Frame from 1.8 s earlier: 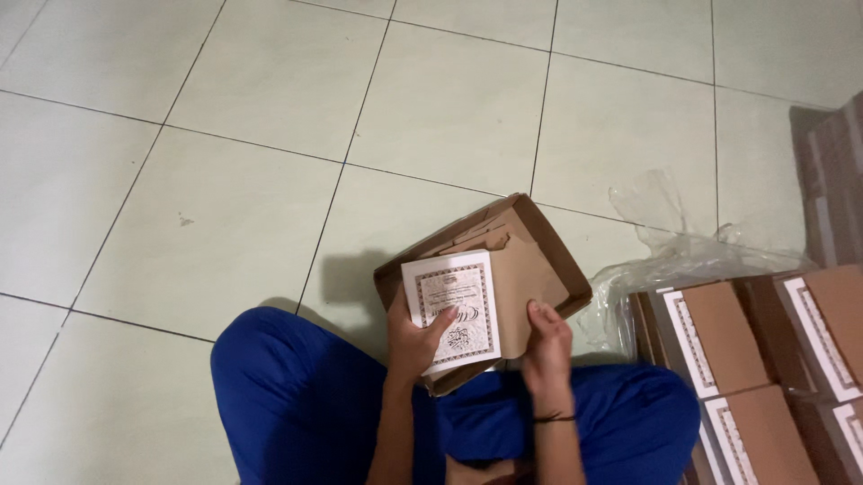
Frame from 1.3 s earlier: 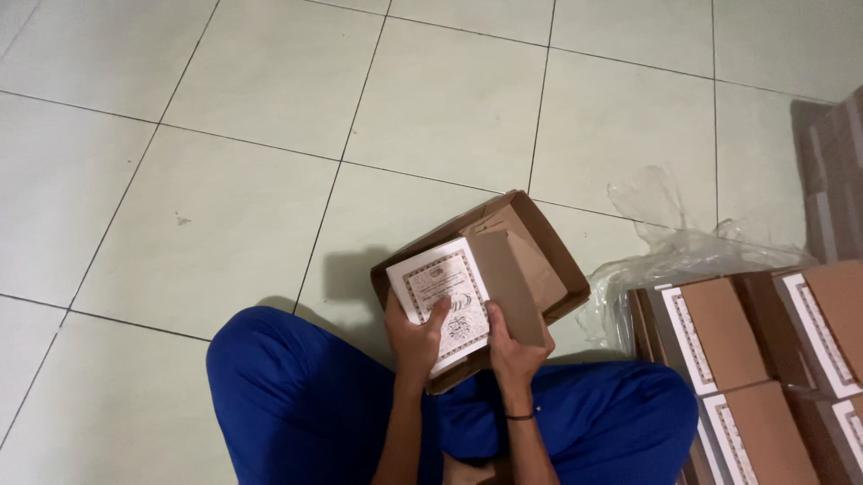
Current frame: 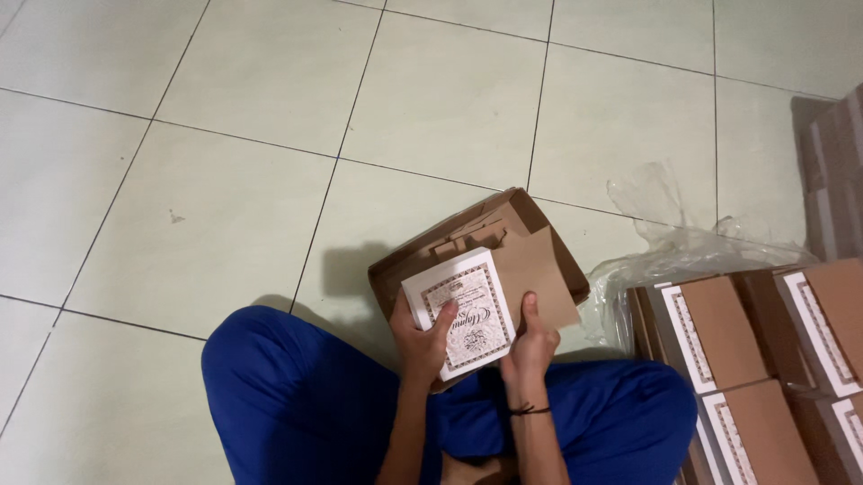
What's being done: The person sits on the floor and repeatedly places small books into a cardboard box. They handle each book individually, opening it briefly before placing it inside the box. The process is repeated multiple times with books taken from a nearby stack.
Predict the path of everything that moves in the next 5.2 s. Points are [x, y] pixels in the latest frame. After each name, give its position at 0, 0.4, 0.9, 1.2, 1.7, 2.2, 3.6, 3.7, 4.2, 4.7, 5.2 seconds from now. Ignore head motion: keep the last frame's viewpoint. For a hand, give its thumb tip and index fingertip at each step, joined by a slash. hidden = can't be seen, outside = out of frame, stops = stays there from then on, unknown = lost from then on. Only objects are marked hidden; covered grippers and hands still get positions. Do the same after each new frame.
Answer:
small white book with ornate border: [460, 314] [461, 311] [458, 318] [456, 329] [420, 301] [415, 301] outside outside outside stops
brown paper book cover: [534, 280] [531, 305] [524, 329] [528, 347] [497, 267] [538, 278] [472, 270] stops
small white book with ornate border: [754, 435] [754, 435] [754, 435] [754, 435] [754, 435] [754, 435] [754, 435] [754, 435] [754, 435] [762, 466] [668, 421]
brown paper book cover: [770, 432] [770, 432] [770, 432] [770, 432] [770, 432] [770, 432] [770, 432] [770, 432] [770, 432] [778, 464] [654, 403]
left hand: [455, 312]/[434, 293] [458, 326]/[433, 302] [453, 324]/[431, 303] [451, 337]/[439, 304] [411, 303]/[389, 287] [403, 307]/[377, 286] outside/[663, 457] [642, 461]/[647, 434] [609, 428]/[613, 426] [600, 411]/[602, 410] [595, 407]/[585, 349]
right hand: [532, 301]/[536, 303] [513, 314]/[583, 262] [514, 316]/[526, 329] [517, 327]/[524, 327] [499, 341]/[509, 325] [557, 295]/[569, 292] outside outside outside outside [705, 465]/[747, 459]

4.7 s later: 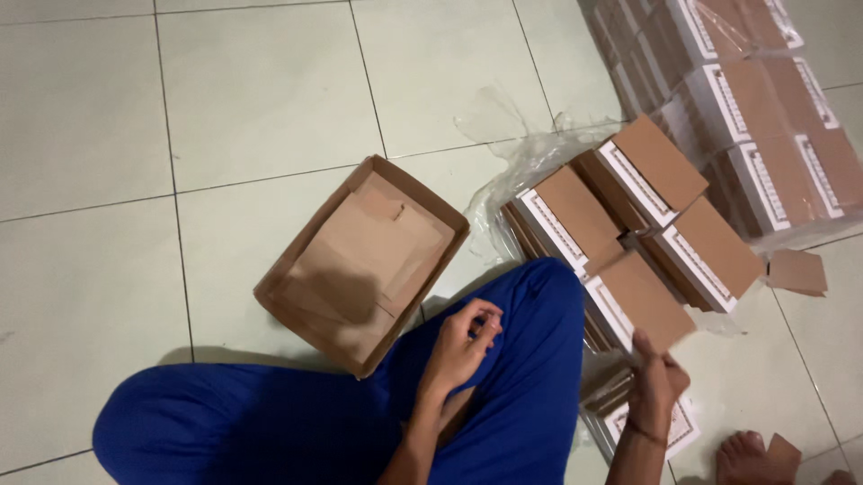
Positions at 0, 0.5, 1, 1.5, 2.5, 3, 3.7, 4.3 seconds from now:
small white book with ornate border: [638, 306] [555, 307] [401, 317] [405, 302] [364, 323] [348, 306] [359, 299] [358, 307]
brown paper book cover: [647, 299] [541, 298] [371, 305] [353, 306] [421, 296] [383, 272] [415, 240] [416, 254]
left hand: [497, 326]/[501, 324] [474, 329]/[451, 284] [399, 333]/[328, 286] [358, 299]/[360, 285] [350, 314]/[358, 304] [346, 299]/[337, 294] [352, 298]/[344, 296] [353, 311]/[345, 303]
right hand: [641, 340]/[653, 359] [583, 329]/[609, 310] [402, 289]/[405, 284] [438, 276]/[404, 280] [425, 285]/[418, 284] [392, 312]/[394, 294] [409, 271]/[415, 269] [403, 277]/[442, 239]

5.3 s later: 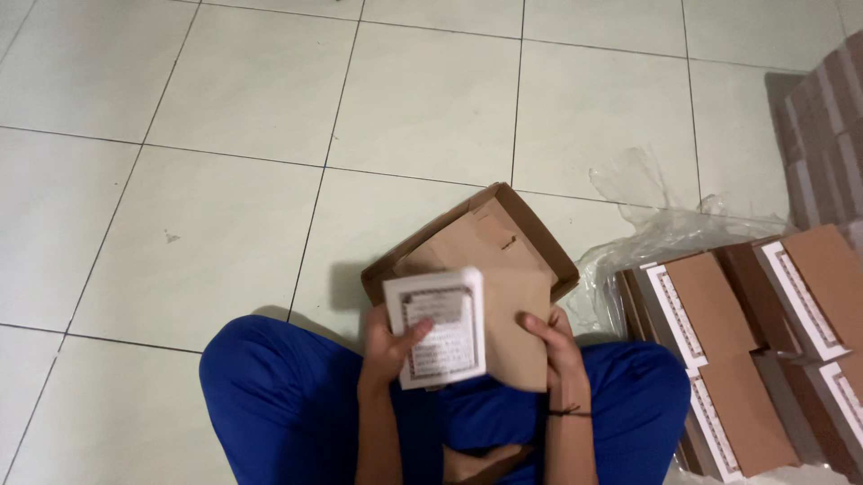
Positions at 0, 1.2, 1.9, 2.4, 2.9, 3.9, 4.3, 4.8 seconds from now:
small white book with ornate border: [437, 327] [428, 306] [435, 312] [436, 309] [438, 308] [444, 320] [461, 324] [451, 329]
brown paper book cover: [518, 326] [495, 262] [495, 268] [503, 269] [502, 271] [524, 284] [542, 288] [527, 298]
left hand: [431, 331]/[430, 318] [422, 314]/[410, 311] [441, 318]/[417, 296] [446, 322]/[407, 298] [441, 327]/[413, 297] [445, 337]/[409, 314] [462, 339]/[439, 317] [450, 344]/[434, 321]
right hand: [517, 325]/[512, 312] [499, 320]/[499, 328] [499, 320]/[503, 343] [512, 318]/[508, 326] [515, 314]/[509, 310] [500, 335]/[503, 311] [528, 315]/[544, 302] [564, 306]/[608, 299]

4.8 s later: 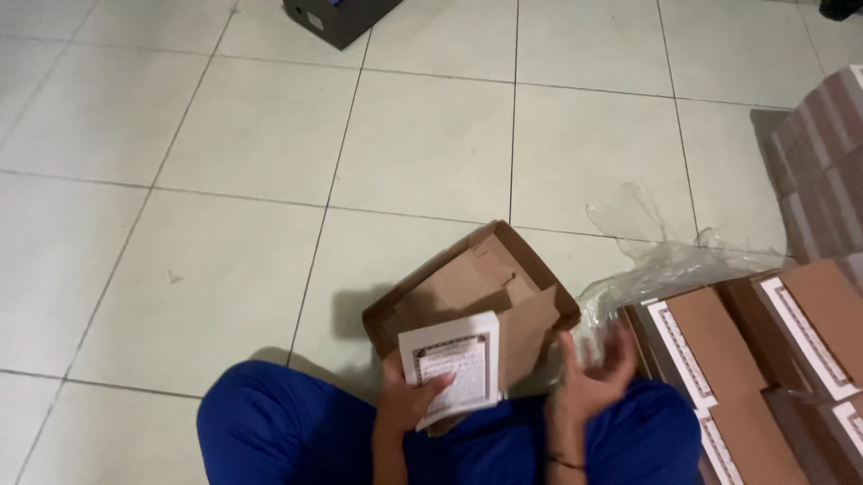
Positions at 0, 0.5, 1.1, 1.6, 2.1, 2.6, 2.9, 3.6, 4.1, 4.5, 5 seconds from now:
small white book with ornate border: [453, 366] [452, 405] [485, 448] [453, 425] [450, 399] [489, 371] [486, 343] [455, 336] [444, 346] [448, 363] [429, 351]
brown paper book cover: [529, 334] [520, 416] [545, 471] [515, 447] [464, 413] [496, 356] [502, 339] [471, 333] [465, 335] [509, 345] [484, 318]
left hand: [452, 383]/[435, 358] [445, 416]/[425, 372] [462, 468]/[446, 407] [439, 443]/[432, 401] [432, 423]/[439, 401] [479, 375]/[489, 378] [455, 357]/[451, 351] [437, 351]/[427, 339] [440, 355]/[425, 344] [451, 361]/[433, 343] [430, 348]/[401, 336]
right hand: [565, 344]/[610, 337] [502, 409]/[516, 383] [564, 441]/[557, 434] [517, 411]/[515, 413] [511, 368]/[518, 352] [515, 384]/[509, 358] [512, 392]/[521, 353] [473, 381]/[535, 345] [462, 378]/[480, 355] [522, 362]/[517, 368] [485, 351]/[491, 349]

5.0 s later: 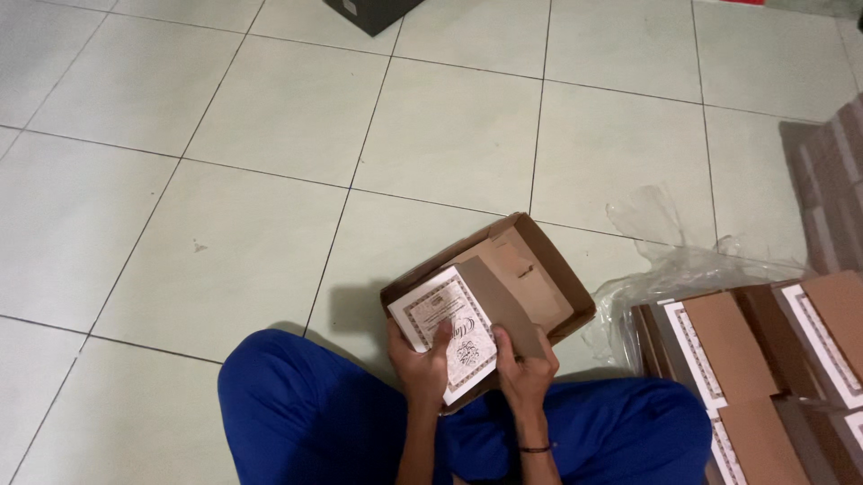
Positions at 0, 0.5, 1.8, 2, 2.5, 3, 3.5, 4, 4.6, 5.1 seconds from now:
small white book with ornate border: [446, 333] [451, 332] [451, 340] [470, 339] [464, 355] [466, 358] [475, 352] [457, 348] [421, 328] [448, 327]
brown paper book cover: [502, 304] [520, 301] [522, 319] [527, 341] [529, 363] [535, 367] [543, 356] [527, 331] [567, 314] [535, 300]
left hand: [449, 330]/[420, 317] [450, 329]/[424, 311] [460, 336]/[441, 325] [478, 345]/[454, 326] [466, 352]/[449, 329] [467, 356]/[452, 334] [472, 357]/[452, 332] [454, 340]/[436, 326] [411, 327]/[388, 318] [424, 329]/[405, 326]
right hand: [501, 337]/[507, 335] [512, 336]/[512, 348] [517, 345]/[566, 301] [499, 340]/[518, 327] [516, 350]/[520, 345] [521, 354]/[528, 350] [525, 338]/[535, 357] [516, 363]/[528, 339] [562, 334]/[572, 327] [495, 355]/[493, 339]

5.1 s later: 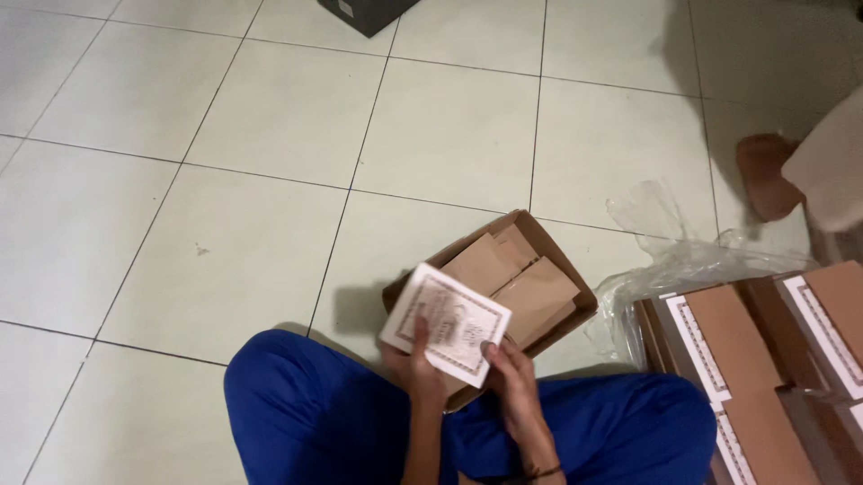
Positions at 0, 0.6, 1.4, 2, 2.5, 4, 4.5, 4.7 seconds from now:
small white book with ornate border: [446, 325] [519, 372] outside outside hidden hidden hidden hidden
small white book with brown cover: [723, 342] [723, 342] [723, 342] [725, 320] [660, 310] [479, 278] [473, 290] [478, 283]
left hand: [423, 327]/[405, 325] [493, 360]/[499, 336] [622, 424]/[628, 416] [650, 347]/[656, 338] [605, 268]/[589, 267] [481, 293]/[492, 292] [476, 300]/[477, 286] [482, 295]/[485, 281]
right hand: [494, 351]/[493, 335] [566, 370]/[557, 353] outside [669, 344]/[751, 304] [635, 344]/[632, 286] [491, 300]/[498, 270] [512, 305]/[512, 284] [523, 302]/[520, 296]

